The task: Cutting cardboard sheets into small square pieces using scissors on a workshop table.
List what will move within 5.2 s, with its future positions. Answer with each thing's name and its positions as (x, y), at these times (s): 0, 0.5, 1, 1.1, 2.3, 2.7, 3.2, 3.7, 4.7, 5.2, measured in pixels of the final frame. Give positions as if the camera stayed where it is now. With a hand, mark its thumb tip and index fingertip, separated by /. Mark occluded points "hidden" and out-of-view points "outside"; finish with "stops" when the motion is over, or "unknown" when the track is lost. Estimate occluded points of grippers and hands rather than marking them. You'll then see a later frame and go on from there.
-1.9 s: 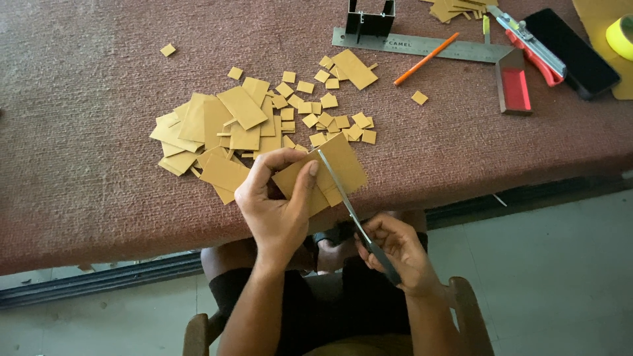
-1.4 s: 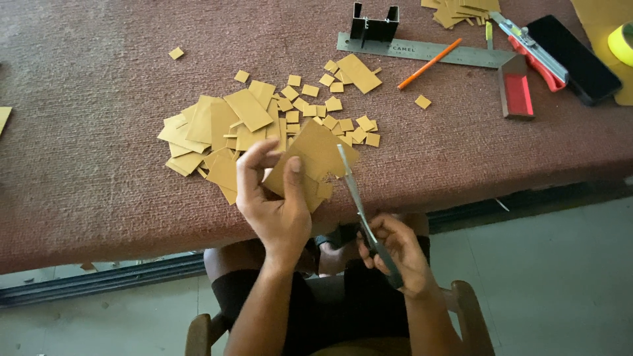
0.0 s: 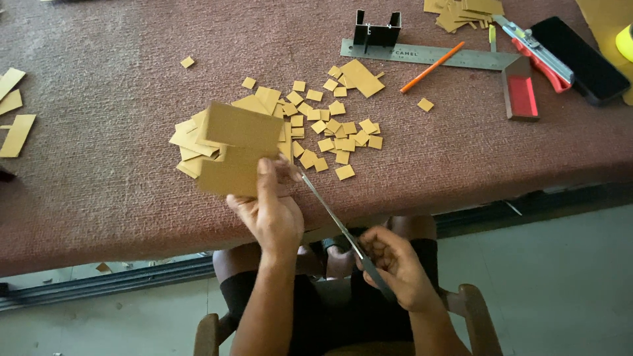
black-handled scissors: (350, 239) (365, 231) (363, 225) (363, 226) (358, 228) (360, 230) (361, 230) (360, 226) (378, 218) (406, 212)
cardboard piece: (240, 148) (334, 170) (344, 165) (345, 166) (339, 174) (347, 181) (353, 187) (354, 191) (310, 162) (269, 153)
left hand: (265, 165)/(239, 153) (328, 189)/(319, 210) (339, 190)/(322, 213) (339, 190)/(321, 214) (322, 180)/(303, 208) (333, 185)/(318, 210) (339, 190)/(325, 212) (345, 193)/(326, 216) (313, 165)/(319, 174) (270, 131)/(185, 104)
right hand: (363, 270)/(355, 256) (370, 261)/(363, 246) (379, 263)/(362, 241) (377, 263)/(360, 241) (359, 259)/(357, 247) (363, 264)/(356, 245) (361, 263)/(356, 242) (359, 261)/(355, 240) (381, 257)/(370, 239) (411, 252)/(397, 233)

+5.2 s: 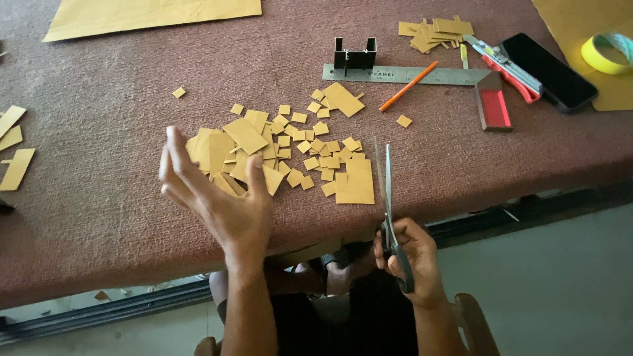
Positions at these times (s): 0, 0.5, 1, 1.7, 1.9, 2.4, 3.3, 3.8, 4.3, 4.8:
black-handled scissors: (389, 222) (402, 225) (376, 237) (354, 235) (352, 236) (347, 230) (353, 240) (352, 235) (352, 230) (353, 236)
notched cardboard piece: (355, 183) (355, 177) (316, 169) (317, 185) (319, 184) (318, 182) (313, 182) (318, 186) stops
left hand: (252, 153)/(171, 132) (351, 202)/(353, 143) (299, 167)/(298, 188) (311, 191)/(299, 209) (311, 188)/(297, 209) (312, 189)/(303, 204) (306, 189)/(296, 207) (311, 191)/(299, 211) (312, 191)/(303, 210) (308, 184)/(313, 189)
right hand: (394, 261)/(383, 243) (396, 260)/(394, 247) (390, 284)/(368, 252) (360, 276)/(347, 249) (355, 275)/(346, 250) (350, 267)/(345, 249) (360, 279)/(347, 252) (356, 275)/(348, 250) (346, 263)/(352, 252) (360, 278)/(347, 254)

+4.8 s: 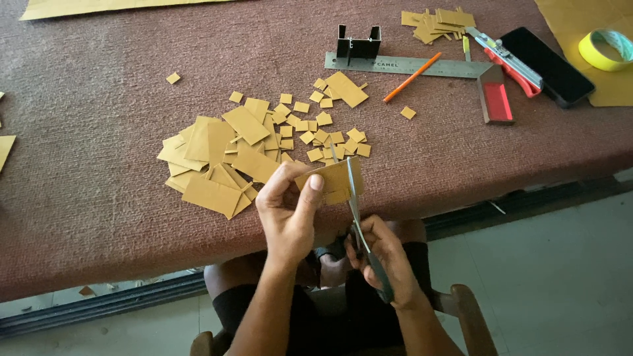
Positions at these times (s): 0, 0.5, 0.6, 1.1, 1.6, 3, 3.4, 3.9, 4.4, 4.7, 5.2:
black-handled scissors: (359, 229) (364, 225) (359, 233) (361, 228) (366, 227) (364, 226) (363, 225) (376, 226) (437, 231) (398, 230) (401, 241)
notched cardboard piece: (330, 181) (328, 180) (322, 176) (338, 193) (345, 202) (345, 202) (326, 174) (319, 167) (338, 180) (332, 182) (334, 198)
left hand: (317, 176)/(320, 181) (331, 186)/(315, 190) (326, 181)/(316, 189) (343, 196)/(339, 205) (350, 206)/(339, 218) (350, 208)/(347, 213) (332, 177)/(323, 175) (324, 174)/(316, 173) (342, 188)/(334, 190) (341, 187)/(337, 185) (338, 199)/(323, 208)
right hand: (369, 271)/(352, 247) (363, 261)/(358, 239) (364, 270)/(354, 244) (366, 263)/(350, 237) (368, 266)/(355, 237) (356, 254)/(355, 237) (364, 261)/(360, 243) (371, 263)/(370, 239) (423, 277)/(426, 239) (398, 271)/(407, 256) (411, 279)/(414, 265)

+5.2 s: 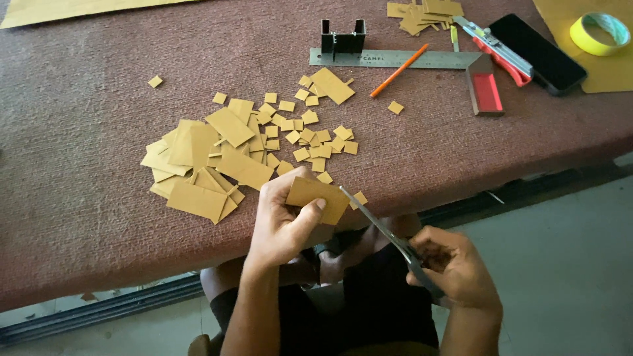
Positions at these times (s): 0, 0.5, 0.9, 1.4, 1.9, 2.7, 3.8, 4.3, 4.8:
black-handled scissors: (392, 239) (379, 222) (362, 225) (350, 221) (348, 220) (349, 219) (343, 226) (342, 225) (352, 232)
notched cardboard piece: (318, 200) (331, 148) (336, 157) (342, 161) (342, 160) (337, 162) (339, 174) (344, 177) (318, 156)
left hand: (322, 201)/(308, 210) (319, 177)/(321, 188) (314, 185)/(312, 199) (318, 188)/(316, 205) (319, 189)/(313, 206) (318, 192)/(312, 208) (319, 195)/(320, 207) (322, 198)/(320, 212) (307, 181)/(305, 203)
right hand: (403, 278)/(406, 262) (378, 260)/(381, 249) (376, 268)/(356, 245) (357, 265)/(348, 242) (351, 265)/(348, 240) (353, 262)/(346, 241) (341, 261)/(346, 248) (348, 269)/(343, 246) (356, 275)/(349, 253)

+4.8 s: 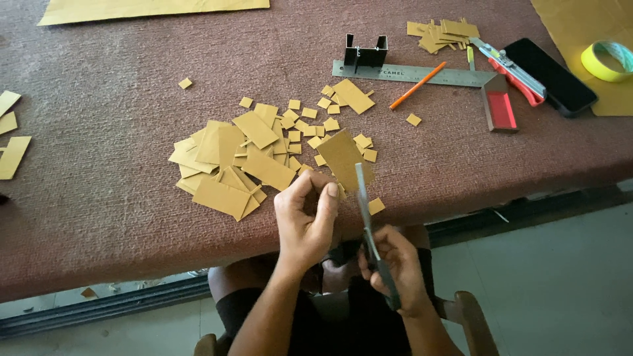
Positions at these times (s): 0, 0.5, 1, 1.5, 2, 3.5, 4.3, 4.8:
black-handled scissors: (370, 235) (391, 218) (381, 251) (331, 313) (322, 284) stops
notched cardboard piece: (343, 160) (362, 144) (335, 193) (247, 191) hidden hidden hidden hidden
pile of cardboard rectangles: (229, 161) (229, 161) (229, 161) (229, 161) (223, 143) (206, 141) (203, 136) (181, 143)
left hand: (332, 183)/(328, 204) (334, 172)/(341, 167) (335, 194)/(331, 188) (278, 199)/(247, 117) (212, 184)/(217, 146) (240, 172)/(214, 141) (237, 159)/(230, 123) (80, 146)/(94, 112)
right hand: (374, 276)/(365, 256) (387, 254)/(388, 249) (383, 285)/(385, 271) (351, 333)/(350, 312) (328, 298)/(329, 291) (333, 296)/(337, 289) stops

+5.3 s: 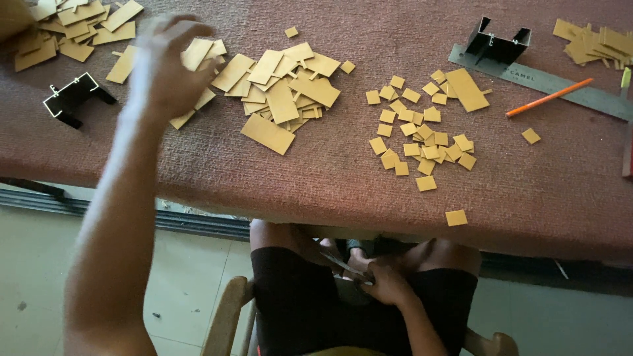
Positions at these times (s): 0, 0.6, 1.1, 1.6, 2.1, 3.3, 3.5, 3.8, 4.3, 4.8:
pile of cardboard rectangles: (279, 91) (189, 59) (202, 66) stops
tabbed cardboard rectangle: (268, 133) (268, 133) (283, 115) hidden hidden hidden hidden hidden hidden hidden
small cardboard square: (291, 32) (291, 32) (291, 32) (291, 32) (291, 32) (291, 21) (344, 40) hidden hidden hidden
cluster of small cardboard squares: (419, 132) (419, 132) (419, 132) (419, 132) (419, 132) (419, 132) (419, 132) (419, 132) (430, 120) (434, 127)
left hand: (221, 60)/(214, 33) (235, 69)/(253, 52) (363, 144)/(371, 91) (231, 70)/(225, 27) (339, 42)/(328, 24) (245, 37)/(270, 18) (275, 48)/(316, 41) (378, 93)/(371, 38) (473, 250)/(513, 139) (456, 144)/(458, 60)

